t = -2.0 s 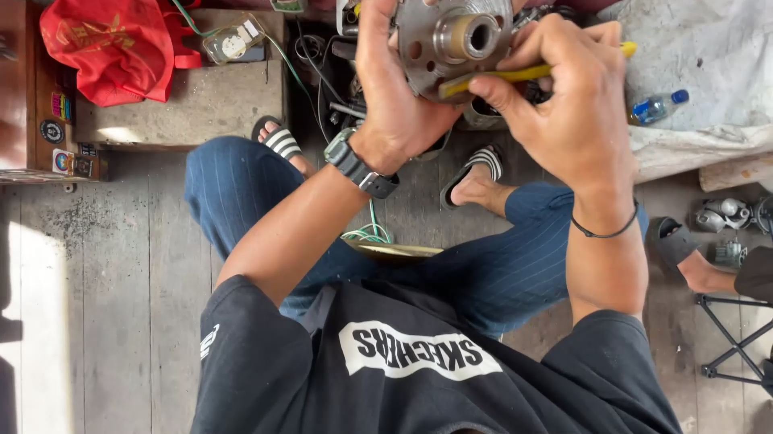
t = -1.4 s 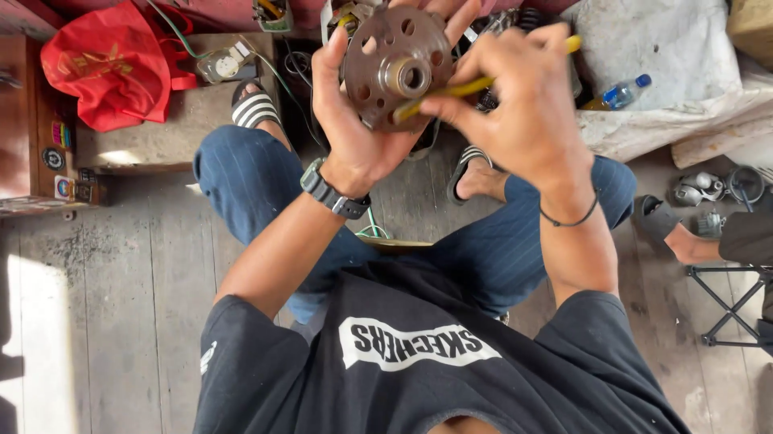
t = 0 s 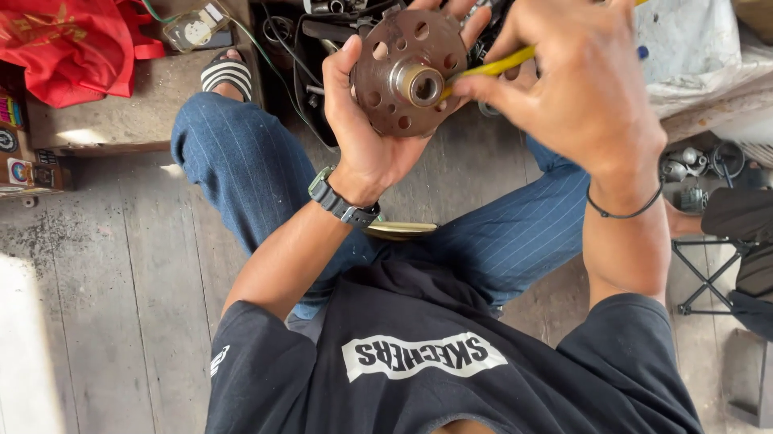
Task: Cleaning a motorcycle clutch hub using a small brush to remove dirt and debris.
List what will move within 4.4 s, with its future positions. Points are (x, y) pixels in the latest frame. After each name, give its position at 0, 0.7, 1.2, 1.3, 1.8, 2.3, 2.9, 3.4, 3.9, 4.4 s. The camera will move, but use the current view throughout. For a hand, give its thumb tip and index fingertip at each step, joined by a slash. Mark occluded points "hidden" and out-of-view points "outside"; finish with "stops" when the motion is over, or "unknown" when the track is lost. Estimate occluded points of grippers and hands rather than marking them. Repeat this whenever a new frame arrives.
round metal clutch hub: (409, 74) (397, 20) (425, 1) (430, 5) outside (426, 21) (422, 34) (418, 25) (403, 17) (416, 10)
yellow toothbrush: (523, 55) outside outside outside outside outside outside outside outside outside
left hand: (357, 43)/outside outside outside outside outside outside outside outside outside outside
right hand: (451, 83)/(510, 64) (448, 21)/outside outside outside outside outside (426, 6)/outside outside outside outside

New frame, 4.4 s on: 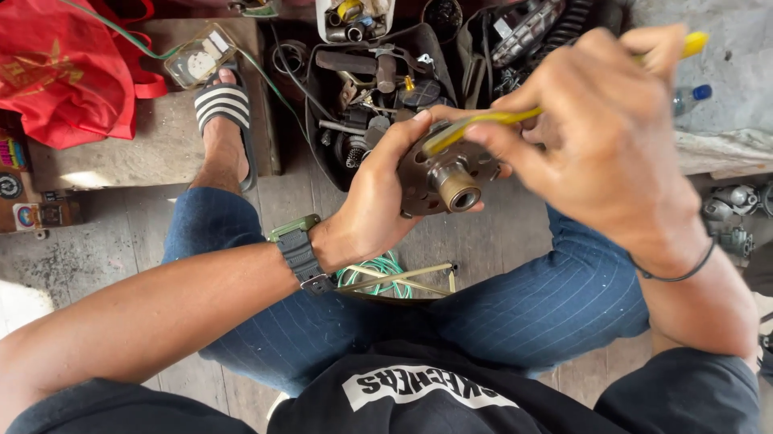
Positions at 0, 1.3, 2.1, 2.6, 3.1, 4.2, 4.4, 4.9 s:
yellow toothbrush: (534, 113) (547, 104) (511, 128) (532, 104) (492, 137) (514, 126) (510, 133) (533, 112)
right hand: (457, 123)/(517, 115) (469, 112)/(536, 110) (443, 138)/(506, 133) (457, 123)/(514, 111) (423, 160)/(486, 142) (446, 147)/(496, 135) (439, 150)/(493, 137) (458, 129)/(509, 116)

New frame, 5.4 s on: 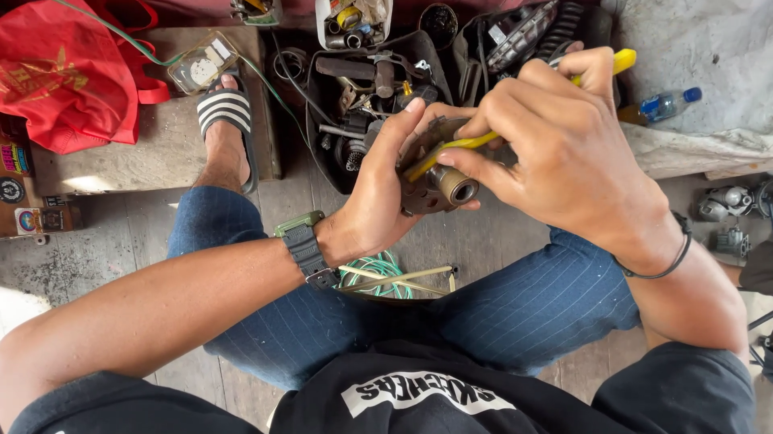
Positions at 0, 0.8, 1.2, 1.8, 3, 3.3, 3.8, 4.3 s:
yellow toothbrush: (495, 135) (528, 101) (528, 102) (522, 103) (493, 130) (495, 131) (539, 89) (491, 131)
right hand: (433, 154)/(488, 140) (455, 121)/(504, 107) (453, 118)/(506, 107) (449, 127)/(499, 113) (434, 154)/(481, 137) (434, 155)/(482, 138) (466, 113)/(518, 106) (431, 155)/(479, 137)

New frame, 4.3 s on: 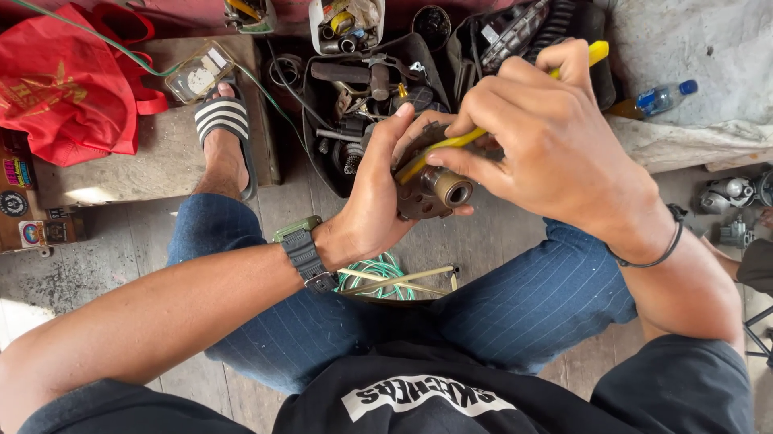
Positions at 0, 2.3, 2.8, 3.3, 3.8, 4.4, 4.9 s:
round metal clutch hub: (440, 175) (374, 150) (380, 144) (384, 148) (436, 180) (453, 184) (445, 190)
yellow toothbrush: (481, 131) hidden hidden hidden (500, 111) (517, 120) (474, 154)
left hand: (409, 107)/(477, 135) (325, 90)/(414, 107) (331, 83)/(420, 102) (337, 87)/(422, 96) (411, 125)/(465, 134) (443, 142)/(487, 140) (433, 146)/(469, 147)
right hand: (422, 156)/(469, 137) outside unknown

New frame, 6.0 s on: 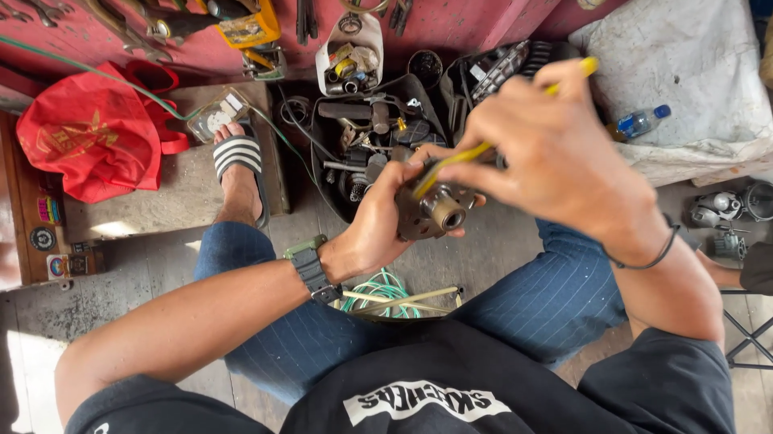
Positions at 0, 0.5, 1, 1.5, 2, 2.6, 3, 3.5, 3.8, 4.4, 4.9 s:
round metal clutch hub: (436, 204) (434, 205) (443, 209) (450, 210) (453, 208) (450, 220) (449, 221) (449, 222) (451, 217) (458, 224) (455, 232)
yellow toothbrush: (486, 148) (488, 150) (484, 166) (483, 179) (500, 162) (474, 184) (473, 185) (473, 188) (487, 178) (498, 171) (469, 201)
left hand: (421, 167)/(457, 167) (419, 166)/(460, 162) (431, 172)/(465, 176) (441, 167)/(474, 172) (443, 169)/(479, 175) (444, 173)/(465, 184) (444, 174)/(466, 180) (443, 175)/(468, 186) (445, 175)/(477, 184) (443, 154)/(500, 182) (436, 147)/(488, 192)
right hand: (433, 177)/(477, 158) (435, 174)/(483, 155) (438, 190)/(480, 169) (443, 189)/(494, 174) (449, 187)/(497, 167) (438, 205)/(481, 177) (437, 216)/(472, 179) (438, 206)/(479, 174) (443, 202)/(485, 171) (449, 203)/(491, 173) (437, 217)/(484, 185)

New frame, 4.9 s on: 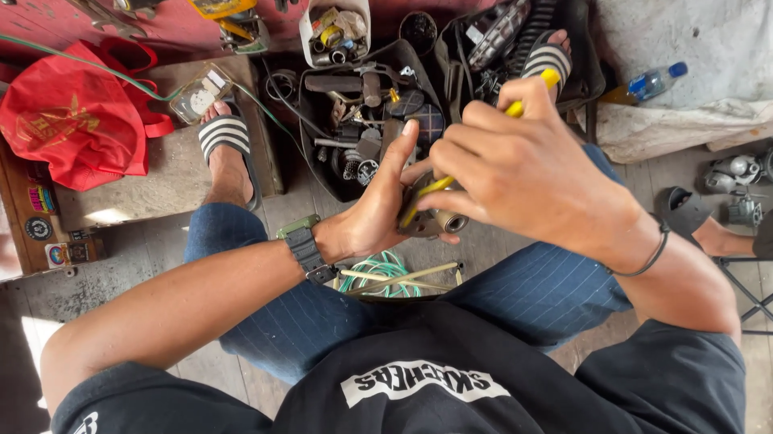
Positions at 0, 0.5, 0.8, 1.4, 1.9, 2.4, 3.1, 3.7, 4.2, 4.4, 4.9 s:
round metal clutch hub: (436, 215) (439, 199) (439, 199) (438, 201) (432, 205) (432, 190) (430, 195) (432, 195) (432, 188) (431, 193) (428, 187)
yellow toothbrush: (449, 181) (489, 135) (492, 130) (484, 137) (455, 168) (492, 127) (471, 151) (477, 150) (503, 121) (465, 155) (500, 121)
left hand: (412, 123)/(472, 170) (406, 117)/(485, 150) (406, 118)/(482, 157) (409, 122)/(481, 160) (401, 114)/(460, 165) (398, 112)/(471, 157) (396, 112)/(464, 158) (399, 114)/(466, 159) (399, 115)/(471, 153) (398, 113)/(460, 163) (393, 110)/(468, 152)
right hand: (416, 199)/(464, 163) (429, 168)/(488, 137) (430, 171)/(483, 137) (428, 179)/(479, 146) (423, 186)/(468, 152) (430, 155)/(489, 136) (421, 165)/(482, 143) (432, 168)/(485, 141) (435, 158)/(489, 132) (423, 175)/(476, 148) (437, 153)/(496, 126)

